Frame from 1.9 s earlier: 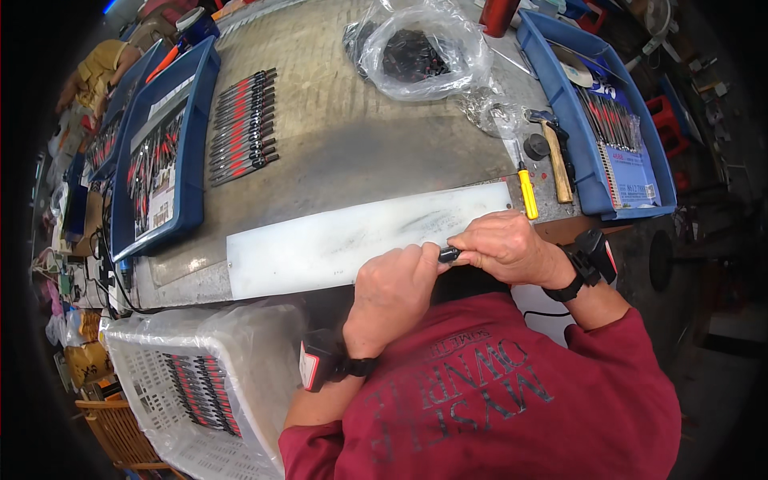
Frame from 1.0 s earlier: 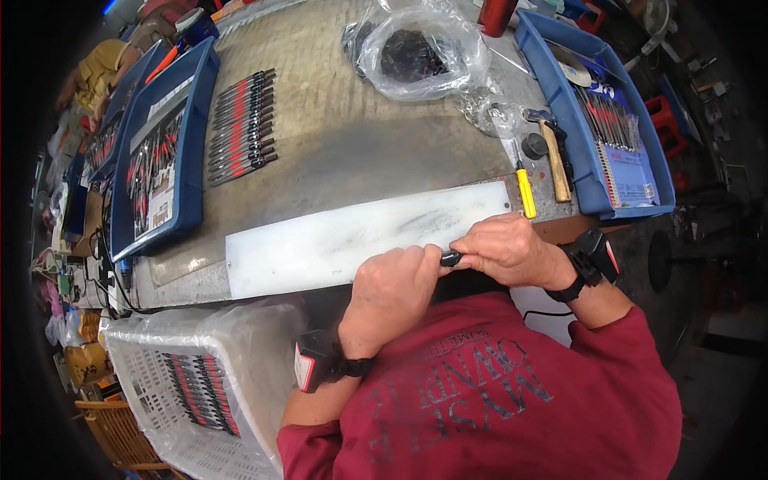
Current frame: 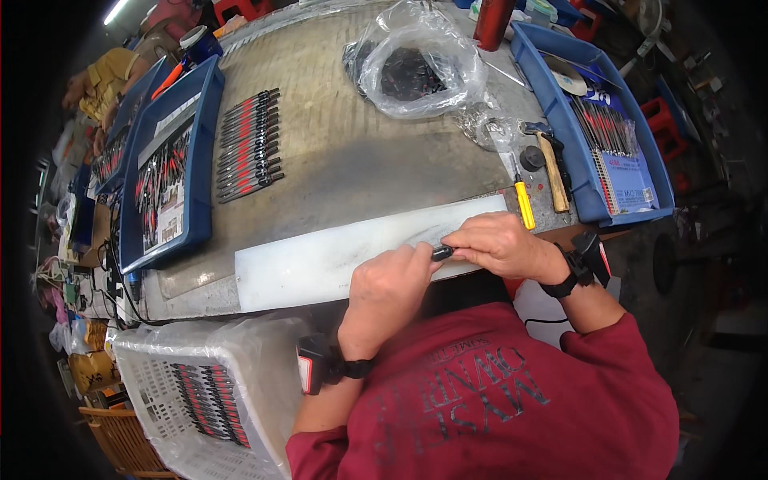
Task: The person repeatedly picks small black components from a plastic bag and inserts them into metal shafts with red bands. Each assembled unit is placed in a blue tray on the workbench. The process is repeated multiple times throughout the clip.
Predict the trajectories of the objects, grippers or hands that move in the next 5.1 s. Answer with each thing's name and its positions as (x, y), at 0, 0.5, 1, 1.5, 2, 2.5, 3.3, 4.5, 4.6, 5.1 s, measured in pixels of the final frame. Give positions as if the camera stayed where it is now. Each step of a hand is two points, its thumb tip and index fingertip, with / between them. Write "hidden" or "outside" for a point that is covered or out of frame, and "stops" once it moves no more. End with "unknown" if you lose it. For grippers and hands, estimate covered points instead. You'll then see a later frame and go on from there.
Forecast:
metal shaft with black end fitting: (440, 253) (439, 252) (440, 253) (433, 239) (420, 231) stops
left hand: (430, 265)/(425, 250) (431, 264)/(426, 251) (429, 265)/(425, 251) (425, 252)/(417, 242) (411, 244)/(403, 241) (412, 247)/(403, 242) (413, 249)/(403, 242) (420, 247)/(408, 243) stops
right hand: (455, 258)/(450, 244) (455, 256)/(449, 243) (456, 255)/(449, 243) (454, 236)/(444, 215) (498, 134)/(498, 128) (501, 133)/(502, 129) (511, 134)/(510, 135) (435, 224)/(441, 221) stops

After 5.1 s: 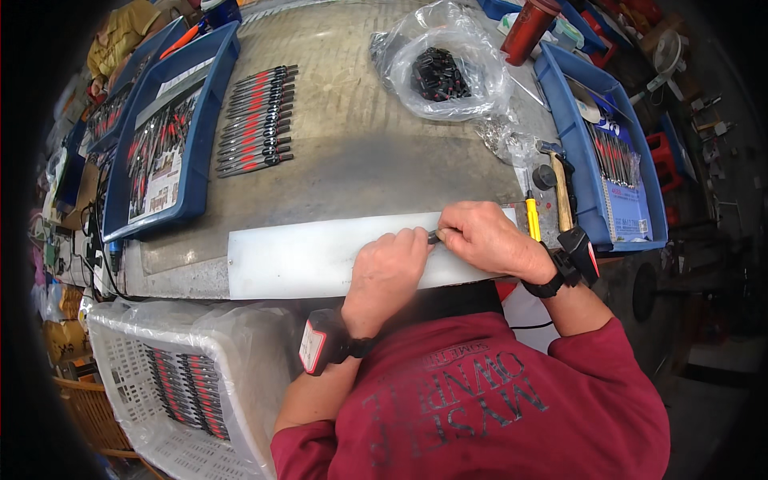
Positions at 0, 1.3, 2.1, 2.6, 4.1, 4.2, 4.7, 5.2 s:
right hand: (443, 230)/(450, 229) (509, 140)/(511, 142) (521, 142)/(523, 147) (486, 193)/(483, 195) (440, 230)/(443, 225) (441, 232)/(445, 226) (448, 235)/(449, 231) (446, 238)/(448, 234)

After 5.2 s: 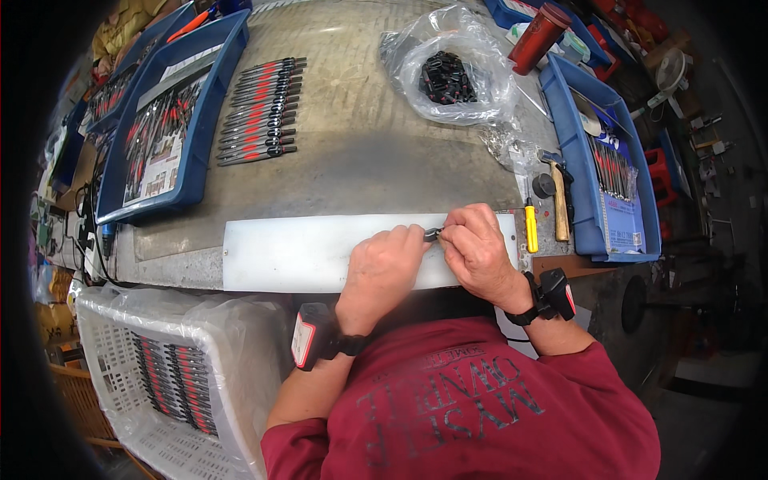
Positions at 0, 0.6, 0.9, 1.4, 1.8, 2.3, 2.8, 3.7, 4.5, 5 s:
metal shaft with black end fitting: (431, 235) (432, 234) (428, 238) (437, 245) (440, 244) (437, 246) (436, 246) (447, 264) stops
left hand: (425, 247)/(410, 249) (424, 246)/(412, 241) (424, 247)/(415, 242) (434, 255)/(421, 251) (436, 254)/(430, 244) (432, 256)/(424, 247) (430, 258)/(425, 245) (447, 257)/(426, 267) (442, 266)/(421, 268) (446, 261)/(423, 267)
right hand: (445, 240)/(447, 236) (447, 235)/(452, 222) (437, 237)/(435, 233) (445, 237)/(438, 234) (447, 235)/(442, 234) (442, 237)/(439, 237) (443, 238)/(439, 238) (456, 268)/(450, 256) (447, 277)/(447, 265) (447, 269)/(448, 256)

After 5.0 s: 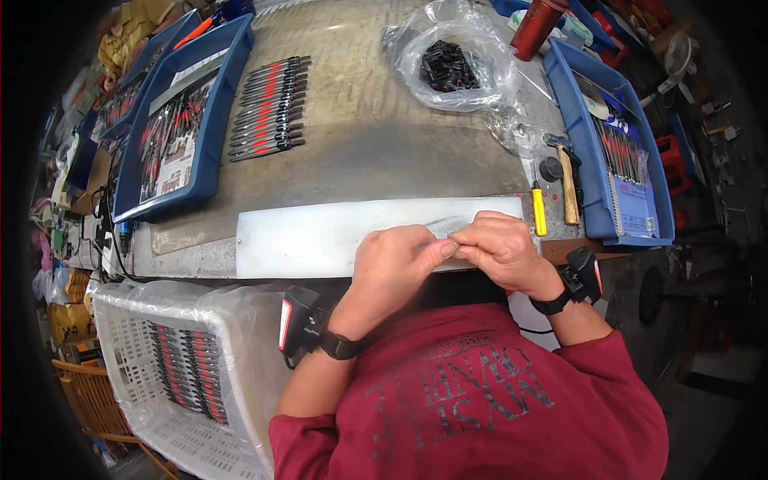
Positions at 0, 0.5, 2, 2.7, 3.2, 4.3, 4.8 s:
metal shaft with black end fitting: (449, 245) (447, 247) (445, 252) (447, 248) (446, 241) (439, 230) (437, 229)
left hand: (451, 243)/(430, 251) (444, 237)/(429, 248) (442, 239)/(424, 257) (448, 248)/(426, 254) (439, 254)/(436, 232) (436, 243)/(424, 235) (431, 243)/(421, 234)
right hand: (453, 252)/(454, 239) (456, 255)/(454, 243) (456, 258)/(454, 248) (451, 256)/(451, 245) (460, 245)/(453, 231) (459, 238)/(460, 233) (463, 232)/(465, 229)

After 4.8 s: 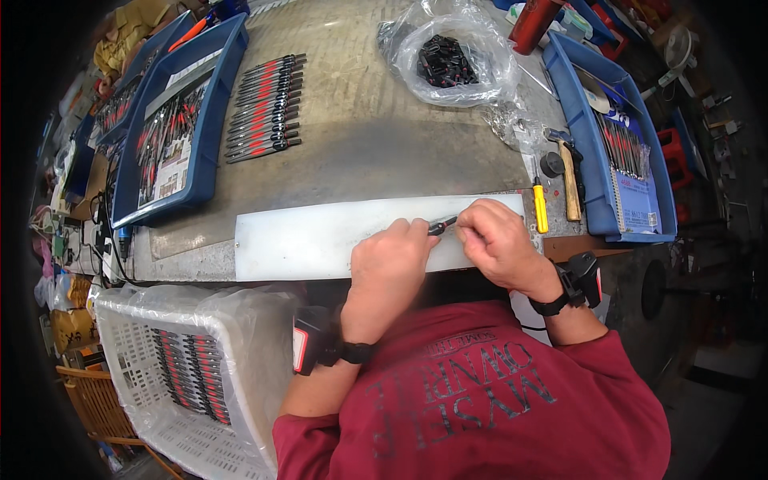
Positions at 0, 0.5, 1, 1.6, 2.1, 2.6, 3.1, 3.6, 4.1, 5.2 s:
metal shaft with black end fitting: (437, 228) (450, 238) (453, 243) (454, 245) (454, 245) (455, 248) (452, 241) (447, 235) stops
left hand: (431, 242)/(420, 233) (447, 250)/(432, 246) (449, 254)/(436, 251) (449, 256)/(434, 254) (452, 258)/(437, 253) (451, 258)/(440, 252) (449, 252)/(437, 246) (443, 246)/(430, 240) (441, 246)/(428, 243) (442, 246)/(432, 238)

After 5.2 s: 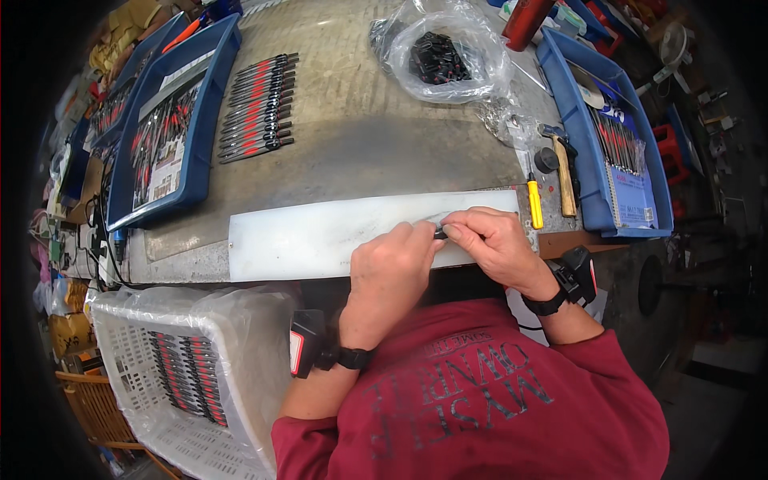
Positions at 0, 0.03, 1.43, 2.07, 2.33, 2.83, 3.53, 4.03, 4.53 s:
metal shaft with black end fitting: (439, 233) (439, 233) (440, 230) (440, 234) (446, 238) (443, 242) (447, 249) (447, 244) (439, 241)
left hand: (436, 243)/(426, 235) (435, 244)/(427, 232) (437, 242)/(426, 236) (435, 244)/(428, 227) (444, 247)/(437, 231) (449, 244)/(432, 249) (446, 251)/(430, 251) (439, 237)/(425, 244) (449, 243)/(424, 249)
right hand: (449, 232)/(445, 219) (449, 232)/(445, 222) (447, 225)/(443, 230) (456, 231)/(446, 224) (463, 243)/(453, 231) (454, 247)/(452, 237) (457, 259)/(452, 247) (459, 252)/(453, 239) (457, 251)/(454, 240)

